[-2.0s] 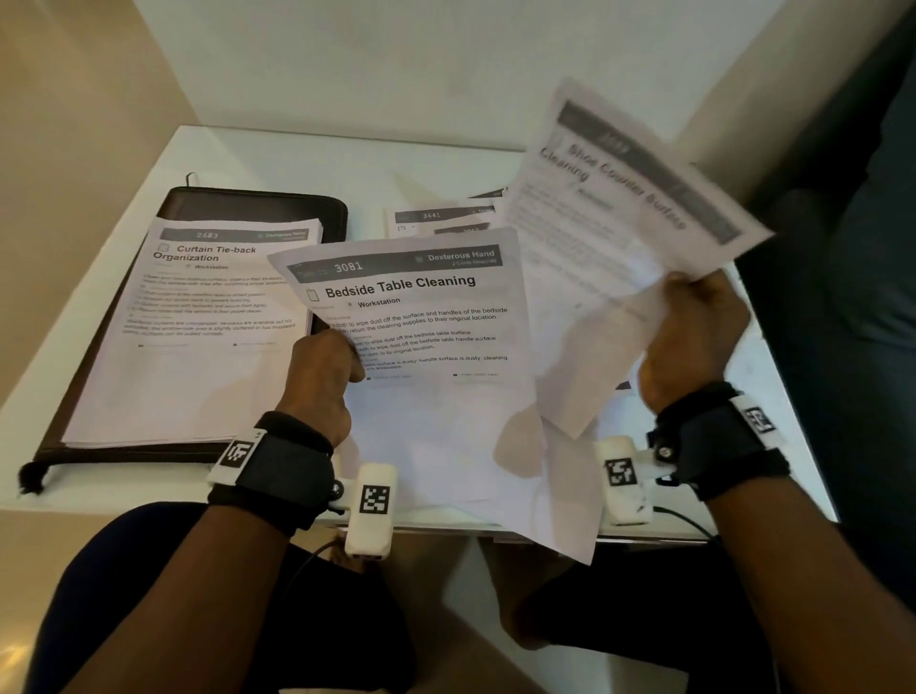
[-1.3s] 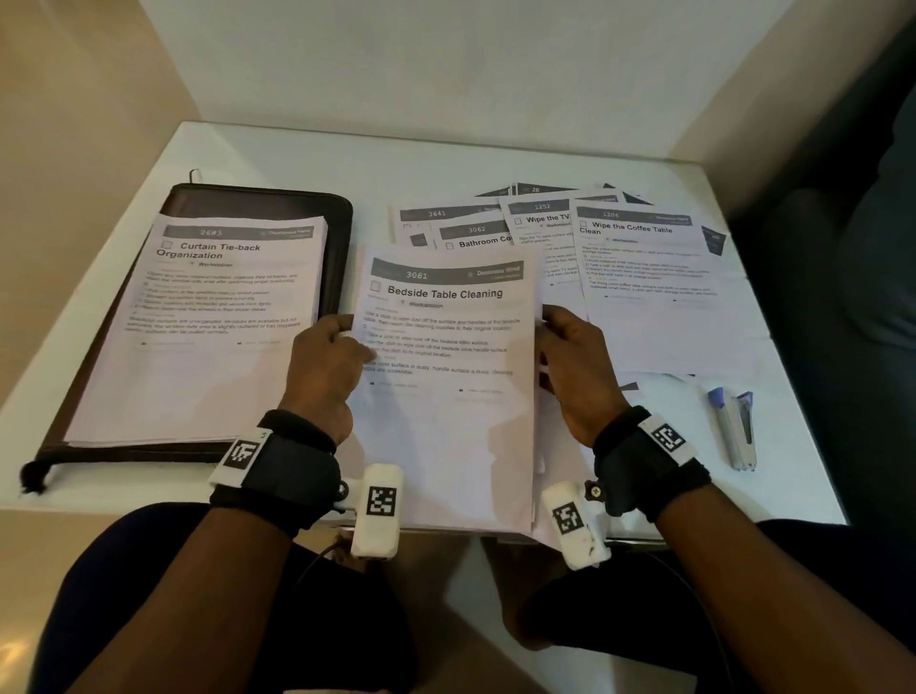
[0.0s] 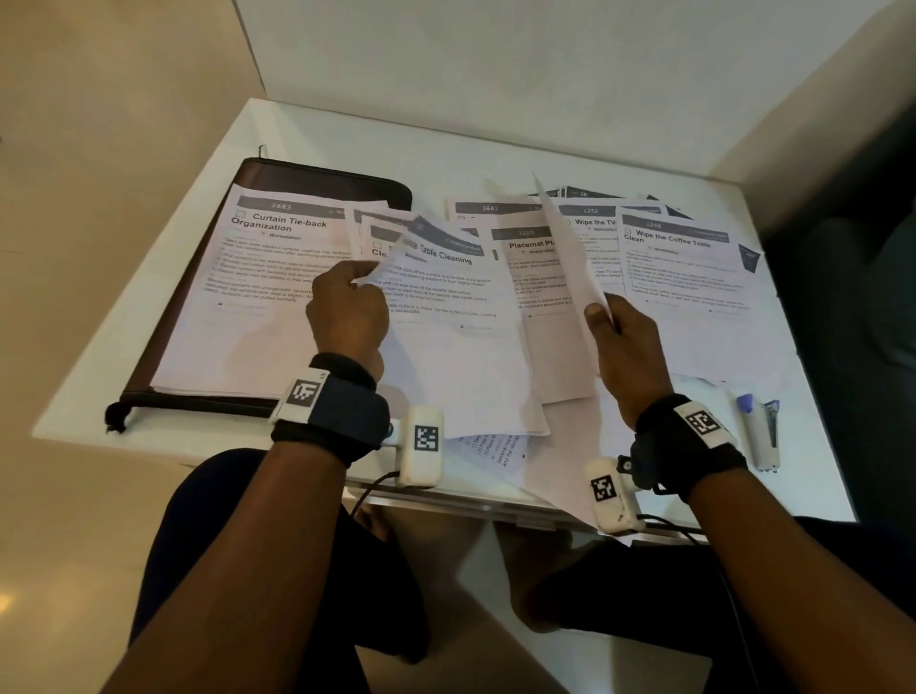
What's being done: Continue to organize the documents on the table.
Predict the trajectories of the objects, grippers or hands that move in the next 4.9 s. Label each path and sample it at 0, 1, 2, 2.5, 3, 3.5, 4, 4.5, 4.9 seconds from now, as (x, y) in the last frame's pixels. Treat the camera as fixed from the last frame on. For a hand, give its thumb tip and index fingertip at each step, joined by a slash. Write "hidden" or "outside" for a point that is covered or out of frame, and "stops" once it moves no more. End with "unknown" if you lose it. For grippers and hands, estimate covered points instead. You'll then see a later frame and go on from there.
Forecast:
Bedside Table Cleaning sheet: (451, 329) (441, 375) (470, 330) (459, 342) (478, 342) (511, 347) (516, 340) (512, 333) (505, 362)
Shoe Counter Surface Cleaning sheet: (375, 240) (391, 225) hidden hidden (399, 228) (407, 230) (383, 222) hidden hidden
Bathroom Counter Cleaning sheet: (572, 272) (452, 261) (444, 243) (440, 236) (393, 256) (412, 326) (417, 308) (388, 247) (385, 262)
left hand: (366, 283)/(370, 258) (357, 281)/(365, 280) unknown
right hand: (598, 304)/(582, 306) (470, 389)/(456, 349) (559, 319)/(555, 314) (540, 345)/(545, 317) (538, 341)/(545, 322) (586, 331)/(589, 322) (588, 333)/(591, 320) (578, 322)/(582, 307) (542, 309)/(541, 298)

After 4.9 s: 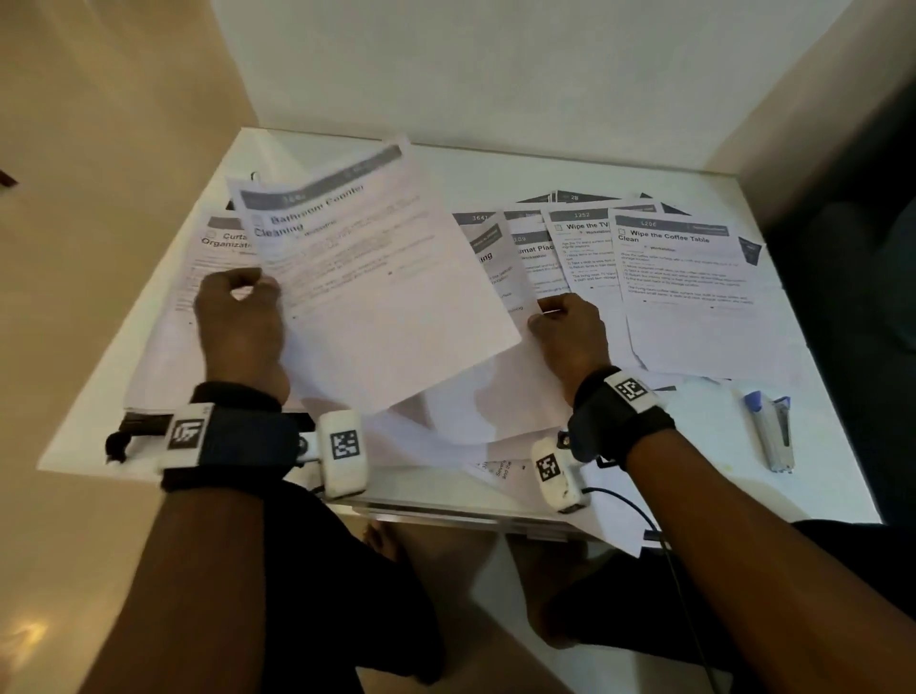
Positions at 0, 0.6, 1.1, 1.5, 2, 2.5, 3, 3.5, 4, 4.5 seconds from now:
Bathroom Counter Cleaning sheet: (372, 279) (444, 329) (440, 329) (483, 204) (501, 247) (399, 262) (399, 266) (408, 278) (421, 320) (373, 252)
Placemat Placement sheet: (541, 269) (541, 269) (541, 269) (541, 269) (541, 269) (541, 269) (529, 295) (534, 283) (487, 279) (464, 299)
left hand: (261, 266)/(253, 256) (358, 307)/(340, 301) (363, 318)/(345, 299) (395, 263)/(383, 233) (435, 288)/(418, 251) (347, 296)/(338, 264) (352, 301)/(338, 270) (358, 307)/(345, 281) (395, 327)/(392, 301) (397, 294)/(396, 291)
right hand: (535, 316)/(534, 305) (540, 291)/(537, 332) (497, 327)/(497, 310) (569, 272)/(570, 236) (538, 313)/(545, 279) (498, 407)/(526, 370) (548, 360)/(546, 358) (582, 320)/(599, 299) (491, 336)/(482, 314) (430, 366)/(426, 339)

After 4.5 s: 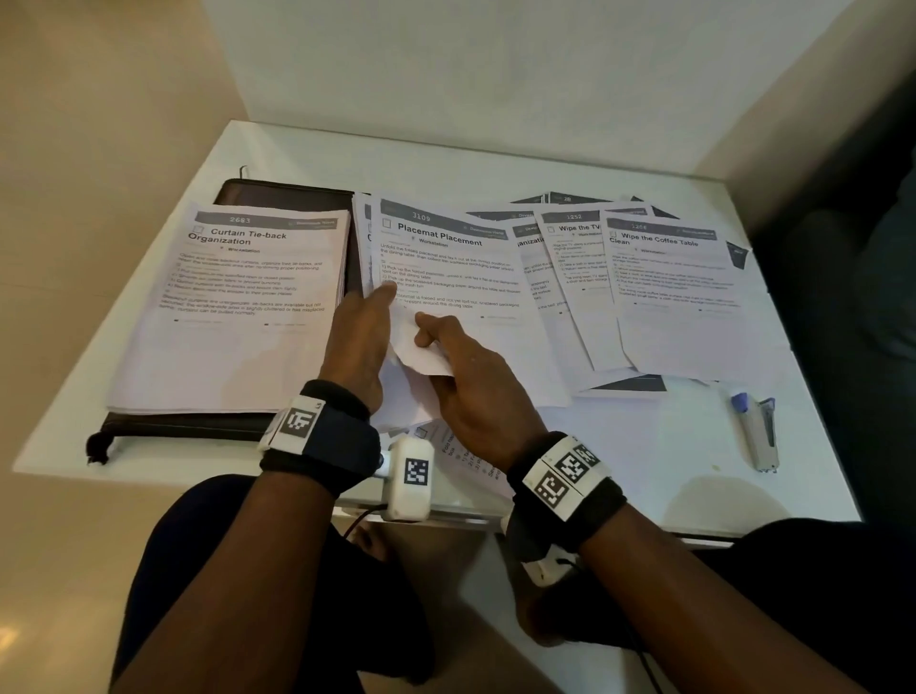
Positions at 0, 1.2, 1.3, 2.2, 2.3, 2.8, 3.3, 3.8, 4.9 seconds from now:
Bathroom Counter Cleaning sheet: (366, 250) (359, 206) (361, 218) (451, 291) (449, 290) (442, 255) (442, 267) (458, 260) (475, 232)
Placemat Placement sheet: (465, 301) (457, 266) (471, 254) (718, 92) (699, 91) (576, 178) (554, 217) (569, 187) hidden
left hand: (391, 293)/(389, 290) (357, 253)/(363, 254) (354, 248)/(352, 232) (364, 285)/(383, 274) (362, 289)/(380, 278) (348, 255)/(344, 225) (352, 252)/(342, 222) (378, 247)/(369, 225) (401, 279)/(383, 226)
right hand: (425, 367)/(420, 339) (548, 302)/(548, 293) (561, 304)/(561, 298) (702, 218)/(712, 205) (683, 221)/(691, 201) (561, 308)/(557, 282) (542, 329)/(525, 301) (567, 270)/(531, 269) (516, 310)/(521, 273)

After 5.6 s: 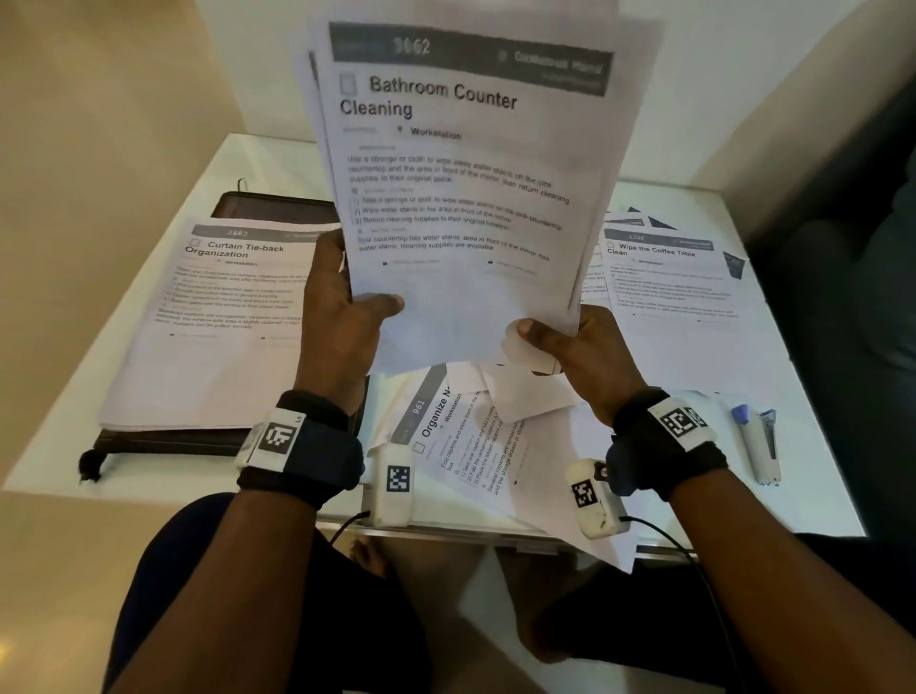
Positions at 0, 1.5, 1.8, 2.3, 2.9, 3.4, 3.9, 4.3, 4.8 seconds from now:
Bathroom Counter Cleaning sheet: (465, 193) (354, 235) (337, 270) (375, 296) (404, 312) (439, 325) hidden hidden hidden
Bed Linen Organization sheet: hidden (512, 313) (512, 313) (516, 309) (526, 302) (521, 280) (444, 302) (396, 280) (282, 248)
left hand: (399, 301)/(373, 242) (336, 283)/(329, 259) (315, 296)/(309, 267) (329, 314)/(324, 289) (363, 324)/(345, 293) (398, 335)/(393, 284) (365, 261)/(385, 270) (345, 315)/(339, 275) (262, 309)/(222, 256)
right hand: (525, 322)/(522, 318) (516, 295)/(513, 282) (485, 399)/(515, 353) (486, 407)/(517, 373) (562, 341)/(553, 319) (544, 347)/(536, 299) (432, 394)/(410, 344) (433, 361)/(439, 316) (456, 389)/(491, 347)

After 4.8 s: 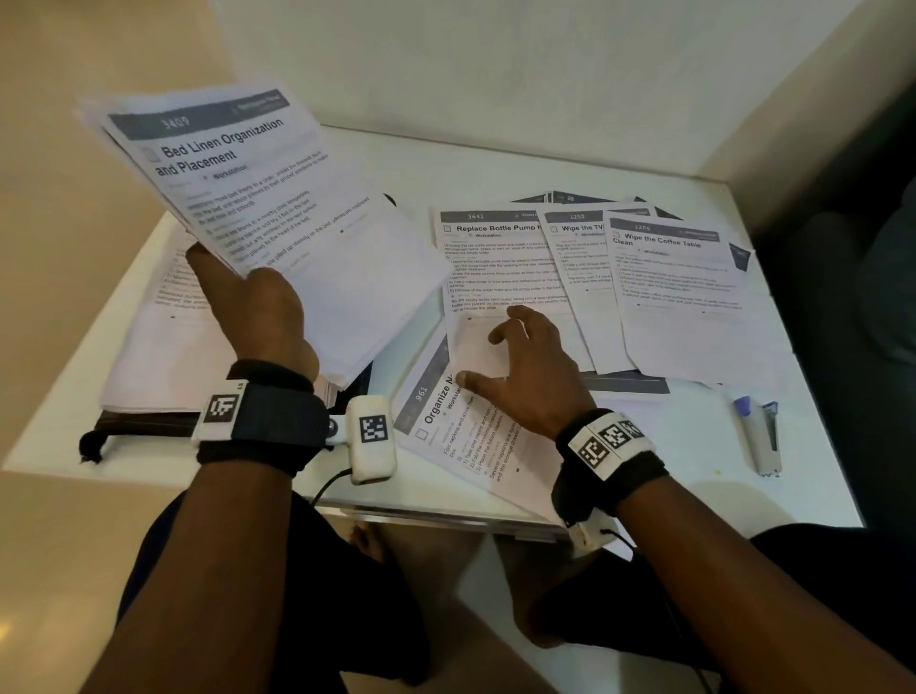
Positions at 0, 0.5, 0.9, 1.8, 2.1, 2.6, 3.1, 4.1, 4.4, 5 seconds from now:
Bed Linen Organization sheet: (286, 229) (298, 238) (313, 249) (332, 267) (337, 270) (404, 288) (328, 218) hidden hidden hidden
Replace Bottle Pump Head sheet: (504, 286) (504, 285) (510, 273) (499, 274) (498, 262) (491, 241) (438, 278) (552, 299) (552, 267) (296, 212)
Organize Napkins sheet: (487, 436) (487, 436) (487, 436) (487, 436) (487, 436) (487, 436) (487, 436) (487, 436) (487, 436) (513, 455)
left hand: (265, 291)/(225, 236) (270, 290)/(241, 238) (274, 291)/(248, 242) (286, 296)/(258, 249) (290, 291)/(267, 251) (345, 301)/(339, 265) (371, 262)/(368, 250) (476, 339)/(486, 280) (482, 331)/(491, 283) (286, 307)/(217, 250)
right hand: (460, 376)/(495, 334) (468, 365)/(506, 335) (518, 338)/(528, 315) (515, 351)/(517, 322) (516, 316)/(510, 282) (514, 283)/(504, 245) (429, 381)/(406, 330) (588, 373)/(605, 335) (580, 368)/(590, 341) (502, 485)/(513, 414)

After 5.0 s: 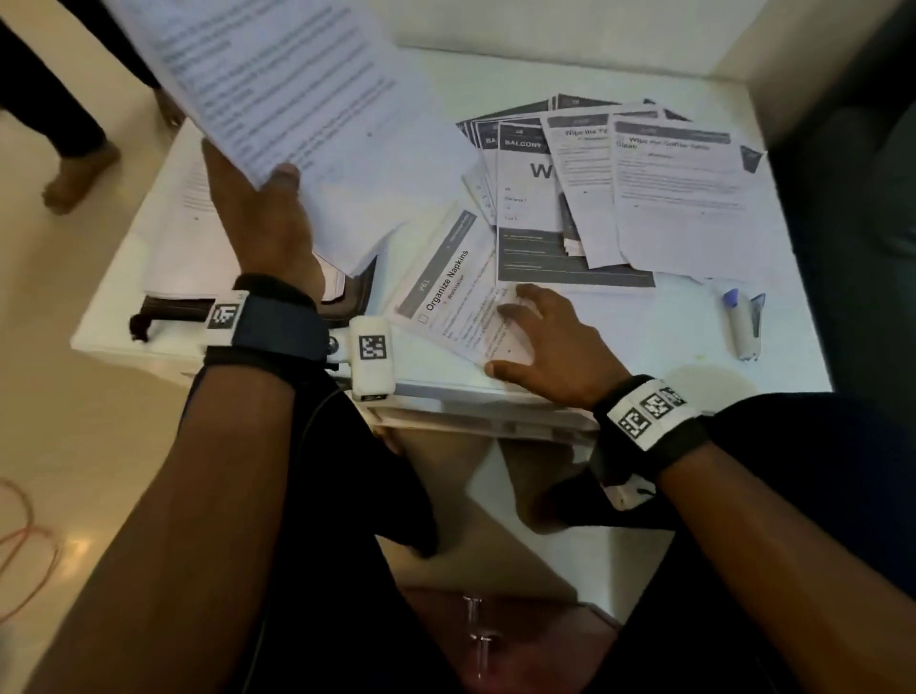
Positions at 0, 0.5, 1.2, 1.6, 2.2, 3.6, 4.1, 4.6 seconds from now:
Replace Bottle Pump Head sheet: (293, 93) (293, 121) (282, 99) (342, 109) (368, 96) (368, 99) (364, 97) (325, 94)
Organize Napkins sheet: (494, 315) (484, 315) (481, 273) (501, 307) stops
Wipe the TV sheet: (584, 186) (584, 186) (584, 186) (582, 160) (612, 140) (597, 142) stops
Wipe the Coffee Table sheet: (684, 197) (684, 197) (684, 197) (684, 197) (684, 197) (702, 169) (695, 161) (681, 176)
Balcony WS sign sheet: (537, 215) (537, 215) (537, 215) (537, 215) (537, 215) (537, 215) (537, 215) (528, 186)
left hand: (291, 186)/(227, 135) (284, 201)/(226, 155) (295, 191)/(247, 142) (337, 181)/(303, 134) (355, 173)/(322, 121) (356, 173)/(323, 118) (351, 173)/(318, 121) (330, 170)/(292, 117)
right hand: (492, 360)/(505, 302) (491, 356)/(500, 306) (474, 313)/(494, 296) (535, 222)/(593, 191) (629, 187)/(645, 172) (607, 191)/(619, 193) (604, 187)/(615, 181) (498, 227)/(540, 192)

